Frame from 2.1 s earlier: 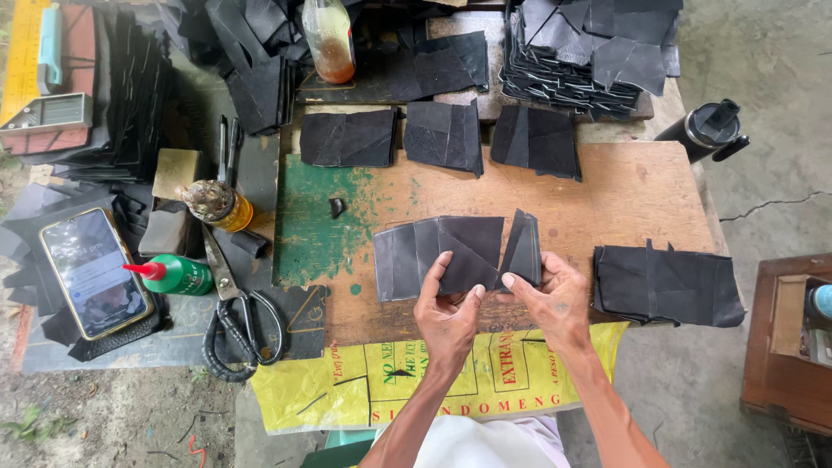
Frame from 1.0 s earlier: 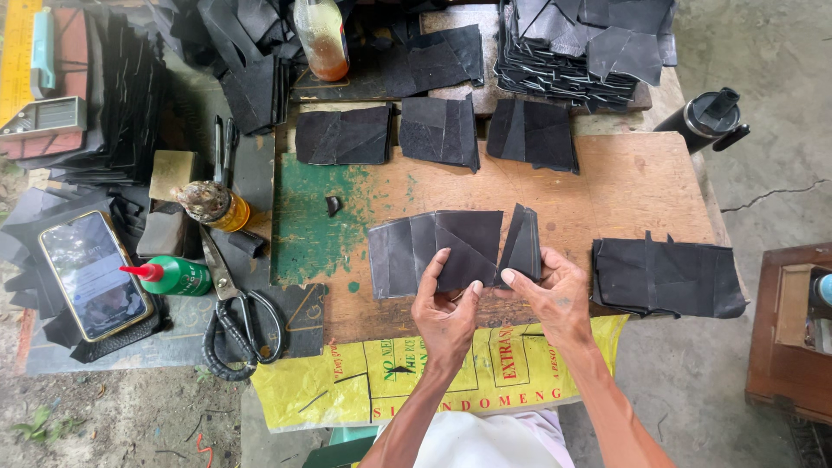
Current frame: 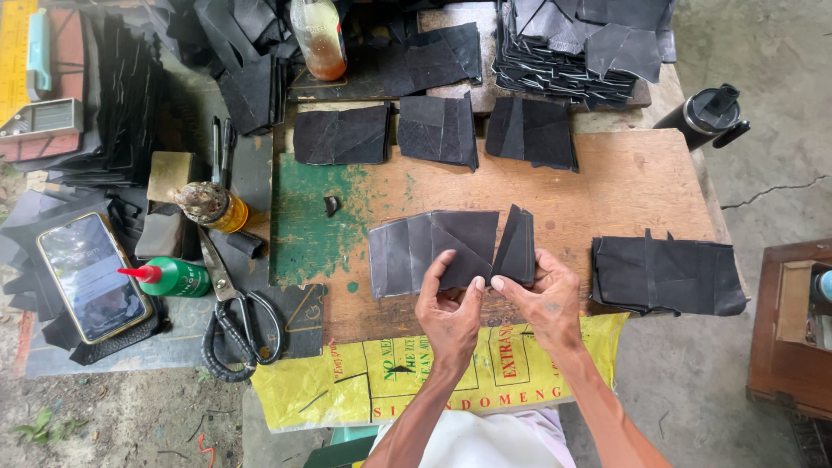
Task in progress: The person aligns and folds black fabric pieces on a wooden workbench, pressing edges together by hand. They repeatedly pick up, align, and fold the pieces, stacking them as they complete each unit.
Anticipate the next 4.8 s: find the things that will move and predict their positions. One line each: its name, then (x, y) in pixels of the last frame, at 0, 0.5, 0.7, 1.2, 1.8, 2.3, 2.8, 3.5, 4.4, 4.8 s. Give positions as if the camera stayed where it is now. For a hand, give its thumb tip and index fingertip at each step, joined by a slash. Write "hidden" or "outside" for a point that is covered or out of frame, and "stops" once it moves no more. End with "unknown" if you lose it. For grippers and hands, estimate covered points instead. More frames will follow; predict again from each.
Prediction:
black patchwork fabric panel: (433, 251) (435, 251) (435, 251) (439, 251) (436, 253) (438, 256) (440, 256) (441, 269) (440, 299) (441, 302)
black fabric wedge: (516, 246) (512, 250) (511, 250) (509, 252) (508, 255) (510, 258) (510, 259) (511, 265) (507, 277) (507, 280)
left hand: (479, 279)/(452, 250) (477, 273)/(452, 257) (476, 273)/(452, 258) (480, 276)/(453, 261) (479, 277)/(462, 256) (476, 278)/(462, 257) (479, 278)/(464, 257) (460, 323)/(464, 304) (474, 292)/(497, 256) (474, 294)/(497, 259)

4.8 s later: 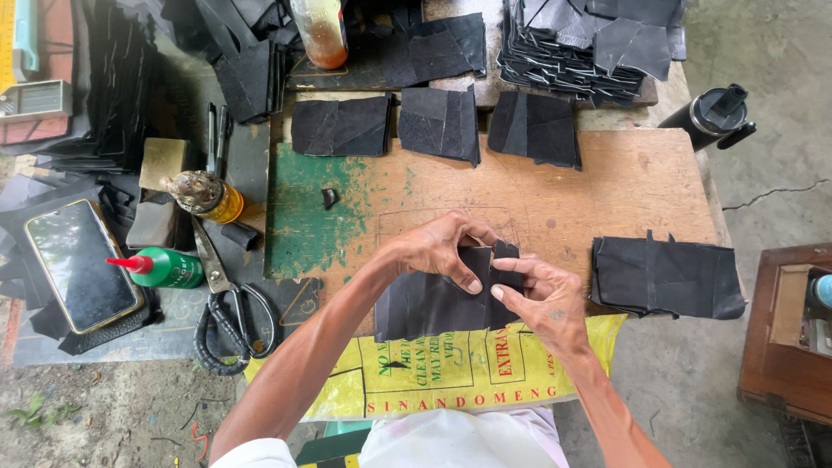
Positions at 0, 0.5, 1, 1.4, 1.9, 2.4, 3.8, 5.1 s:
black fabric wedge: (507, 279) (511, 285) (512, 290) (514, 303) (515, 308) (514, 303) (515, 301) (509, 299)
left hand: (473, 294)/(497, 257) (479, 287)/(502, 251) (477, 284)/(499, 248) (485, 279)/(503, 248) (486, 276)/(500, 246) (486, 269)/(497, 244) (491, 272)/(491, 249) (473, 271)/(469, 263)
right hand: (496, 290)/(496, 263) (502, 288)/(502, 262) (501, 288)/(502, 264) (506, 281)/(509, 256) (506, 281)/(509, 258) (511, 270)/(512, 251) (511, 264)/(502, 264) (505, 274)/(496, 267)

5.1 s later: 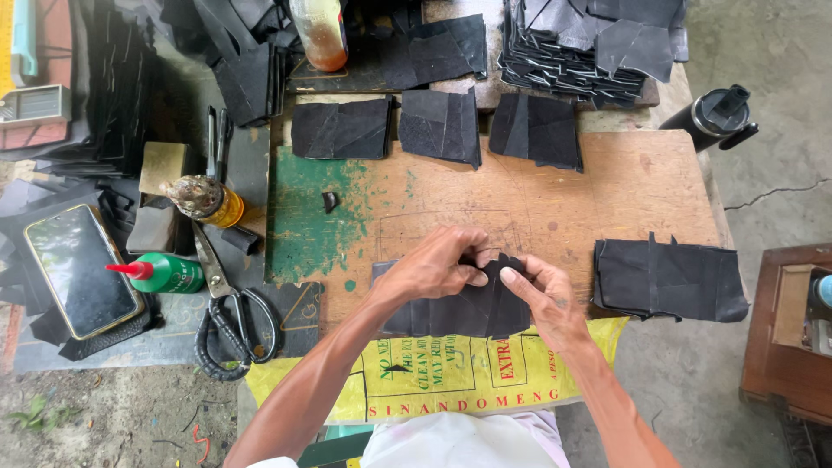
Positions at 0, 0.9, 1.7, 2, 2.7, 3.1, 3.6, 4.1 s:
black patchwork fabric panel: (445, 308) (437, 305) (430, 288) (421, 258) (422, 252) (422, 248) (423, 253) (434, 255)
black fabric wedge: (510, 299) (503, 279) (497, 265) (486, 249) (488, 243) (488, 238) (487, 240) (495, 252)
left hand: (474, 272)/(470, 264) (460, 277)/(457, 272) (458, 266)/(454, 251) (453, 263)/(456, 249) (448, 287)/(459, 269) (452, 285)/(460, 266) (450, 288)/(460, 267) (370, 269)/(363, 249)
right hand: (506, 274)/(497, 267) (485, 279)/(480, 270) (476, 277)/(483, 290) (497, 270)/(494, 245) (476, 273)/(471, 258) (481, 260)/(481, 249) (472, 275)/(470, 254) (538, 349)/(529, 340)

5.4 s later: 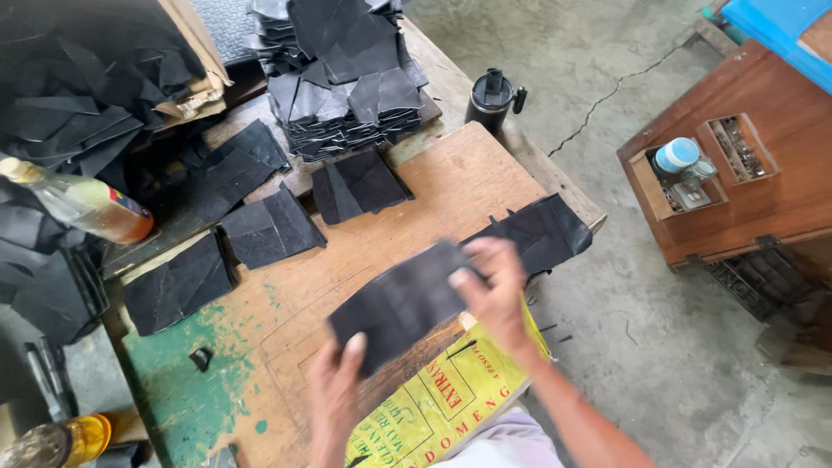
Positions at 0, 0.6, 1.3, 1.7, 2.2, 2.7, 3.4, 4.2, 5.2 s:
black patchwork fabric panel: (403, 303) (520, 240) (534, 254) stops
black fabric wedge: (462, 265) (575, 214) hidden hidden hidden hidden hidden hidden hidden
black patchwork fabric panel: (359, 185) (359, 185) (359, 185) (363, 195) (352, 313) (338, 347) (252, 309) (317, 371) (326, 340)
thin black fabric strip: hidden hidden hidden hidden hidden hidden (365, 325) (360, 322) (393, 309)
left hand: (363, 341)/(362, 329) (454, 270)/(453, 260) (376, 269)/(374, 249) (370, 271)/(366, 255) (358, 358)/(348, 334) (374, 373)/(361, 341) (232, 313)/(234, 301) (345, 463)/(343, 440) (367, 346)/(346, 326)
right hand: (457, 276)/(472, 249) (586, 221)/(606, 196) (474, 228)/(473, 210) (384, 187)/(394, 165) (387, 293)/(387, 255) (404, 343)/(394, 322) (401, 354)/(376, 343) (349, 376)/(342, 356) (423, 311)/(413, 288)

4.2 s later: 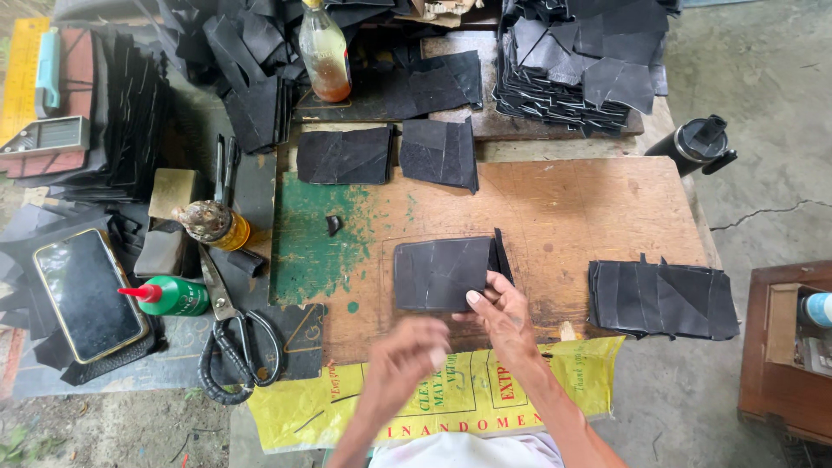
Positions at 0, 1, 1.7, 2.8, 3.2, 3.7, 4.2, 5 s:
black patchwork fabric panel: (442, 273) (453, 255) (426, 284) (414, 288) (416, 288) stops
thin black fabric strip: (502, 255) (535, 262) (487, 269) stops
left hand: (445, 355)/(449, 338) (486, 280)/(473, 253) (453, 305)/(441, 284) (447, 309)/(436, 286) (449, 309)/(438, 287) stops
right hand: (469, 293)/(466, 275) (559, 279)/(558, 255) (487, 303)/(485, 283) stops

